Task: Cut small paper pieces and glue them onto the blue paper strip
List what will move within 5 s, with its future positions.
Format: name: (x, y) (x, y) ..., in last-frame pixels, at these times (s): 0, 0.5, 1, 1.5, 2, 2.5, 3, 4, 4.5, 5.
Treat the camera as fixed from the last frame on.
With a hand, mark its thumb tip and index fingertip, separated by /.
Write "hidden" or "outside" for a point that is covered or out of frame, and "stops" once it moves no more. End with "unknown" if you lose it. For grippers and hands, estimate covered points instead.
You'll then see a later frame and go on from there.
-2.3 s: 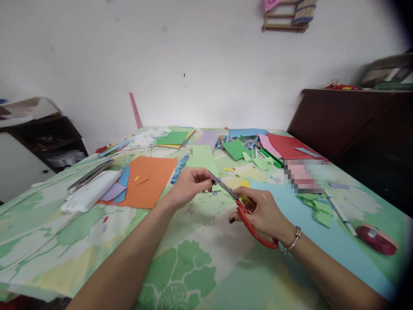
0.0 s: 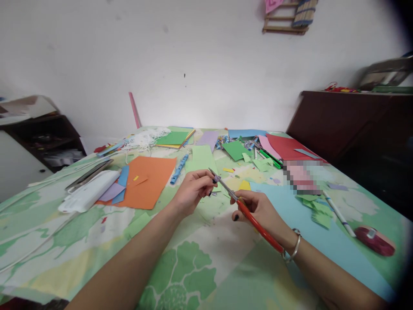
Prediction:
scissors with red and yellow handles: (245, 208) (245, 209) (247, 204) (265, 190) stops
tiny lilac paper piece: (217, 178) (214, 182) (213, 186) (221, 187) (235, 196) (235, 199) (234, 200) hidden hidden hidden
left hand: (216, 183)/(216, 184) (212, 185)/(214, 188) (212, 188)/(212, 191) (220, 191)/(222, 193) (235, 199)/(234, 202) (236, 199)/(237, 207) (233, 203)/(237, 207) (215, 194)/(222, 191) (196, 182)/(203, 179) (201, 195)/(203, 192)
right hand: (230, 217)/(234, 209) (232, 216)/(234, 209) (239, 207)/(243, 205) (268, 193)/(266, 190) (237, 201)/(229, 190) (236, 201)/(231, 195) (235, 202)/(230, 196) (241, 223)/(233, 222) (240, 217)/(235, 218) (236, 187)/(231, 184)

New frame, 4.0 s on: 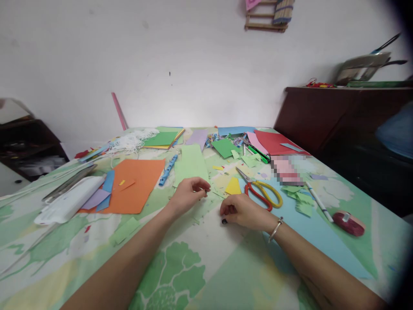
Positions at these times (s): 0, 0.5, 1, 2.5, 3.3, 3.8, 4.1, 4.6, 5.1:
left hand: (203, 193)/(209, 190) (184, 183)/(191, 179) (190, 195)/(192, 191) (194, 192)/(198, 194) (218, 178)/(218, 177) stops
right hand: (229, 219)/(221, 218) (228, 213)/(222, 215) (224, 185)/(218, 182) (218, 184)/(214, 184) (220, 180)/(218, 178) stops

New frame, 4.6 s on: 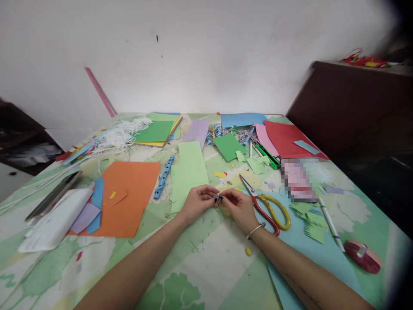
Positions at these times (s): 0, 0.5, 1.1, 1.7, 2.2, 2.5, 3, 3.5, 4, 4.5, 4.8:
small yellow paper strip: (220, 175) (220, 175) (220, 175) (220, 175) (220, 175) (220, 175) (220, 175) (220, 175) (221, 175) (227, 201) (229, 211)
left hand: (220, 200)/(219, 193) (222, 200)/(219, 193) (221, 198)/(219, 194) (220, 200)/(218, 193) (190, 200)/(189, 179) (190, 202)/(190, 186) (193, 204)/(195, 190) (191, 199)/(197, 193) (216, 175)/(219, 173) (228, 207)/(218, 202) (228, 219)/(223, 214)
right hand: (222, 197)/(219, 197) (223, 197)/(220, 197) (222, 196)/(220, 197) (222, 197)/(221, 197) (227, 198)/(228, 197) (247, 191)/(245, 183) (274, 184)/(274, 178) (238, 209)/(233, 197) (243, 202)/(237, 198) (236, 212)/(227, 206) (233, 214)/(229, 209)

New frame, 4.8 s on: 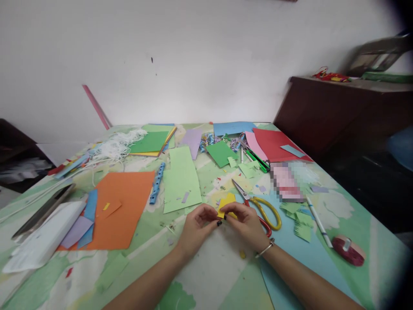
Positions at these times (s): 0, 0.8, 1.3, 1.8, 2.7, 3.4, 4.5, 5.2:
small yellow paper strip: (221, 214) (222, 222) (219, 217) (217, 219) (216, 215) (216, 213) (219, 218) (212, 212)
left hand: (220, 222)/(216, 217) (218, 224)/(217, 224) (215, 214)/(215, 218) (215, 219)/(211, 218) (213, 219)/(211, 217) (216, 222)/(213, 222) (215, 225)/(211, 222) (214, 218)/(210, 219)
right hand: (226, 217)/(221, 212) (226, 222)/(222, 220) (229, 218)/(217, 217) (224, 225)/(217, 228) (224, 223)/(221, 223) (222, 221)/(223, 220) (223, 224)/(224, 216) (239, 214)/(234, 209)

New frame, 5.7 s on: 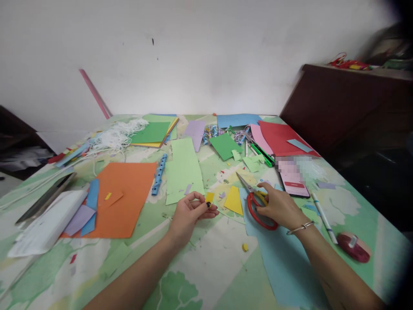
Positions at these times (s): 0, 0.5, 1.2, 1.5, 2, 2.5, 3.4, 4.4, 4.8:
scissors with red and yellow handles: (255, 197) (246, 202) (244, 223) (245, 224) (240, 228) (239, 227) (239, 227) (240, 222) (243, 218)
small yellow paper strip: (210, 198) (207, 192) (201, 190) (198, 188) (208, 194) (207, 194) (207, 194) (204, 198) (206, 198)
left hand: (211, 201)/(205, 201) (205, 196)/(205, 196) (199, 196)/(199, 200) (196, 194)/(197, 199) (205, 200)/(204, 207) (206, 200)/(205, 206) (205, 200)/(204, 205) (204, 199)/(200, 204) (210, 203)/(202, 208)
right hand: (259, 206)/(258, 187) (242, 216)/(235, 197) (233, 236)/(233, 227) (234, 238)/(233, 228) (231, 237)/(230, 229) (230, 239)/(230, 230) (229, 238)/(230, 231) (229, 231)/(230, 223) (230, 225)/(231, 217)

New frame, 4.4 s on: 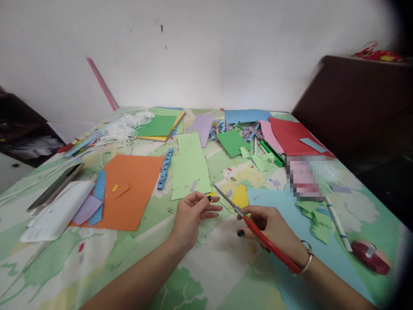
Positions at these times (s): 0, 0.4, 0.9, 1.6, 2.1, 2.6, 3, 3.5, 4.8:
scissors with red and yellow handles: (251, 224) (254, 219) (243, 227) (241, 227) (242, 227) (243, 226) (243, 226) (243, 226) (246, 224)
left hand: (212, 197)/(207, 202) (218, 202)/(210, 206) (218, 202)/(211, 196) (219, 202)/(211, 198) (219, 202)/(213, 198) (219, 202)/(213, 198) (216, 201)/(212, 198) (216, 200)/(210, 194) (212, 198)/(213, 197)
right hand: (238, 231)/(238, 223) (239, 226)/(239, 217) (231, 233)/(235, 215) (231, 234)/(235, 211) (231, 233)/(235, 213) (231, 233)/(235, 213) (232, 233)/(236, 212) stops

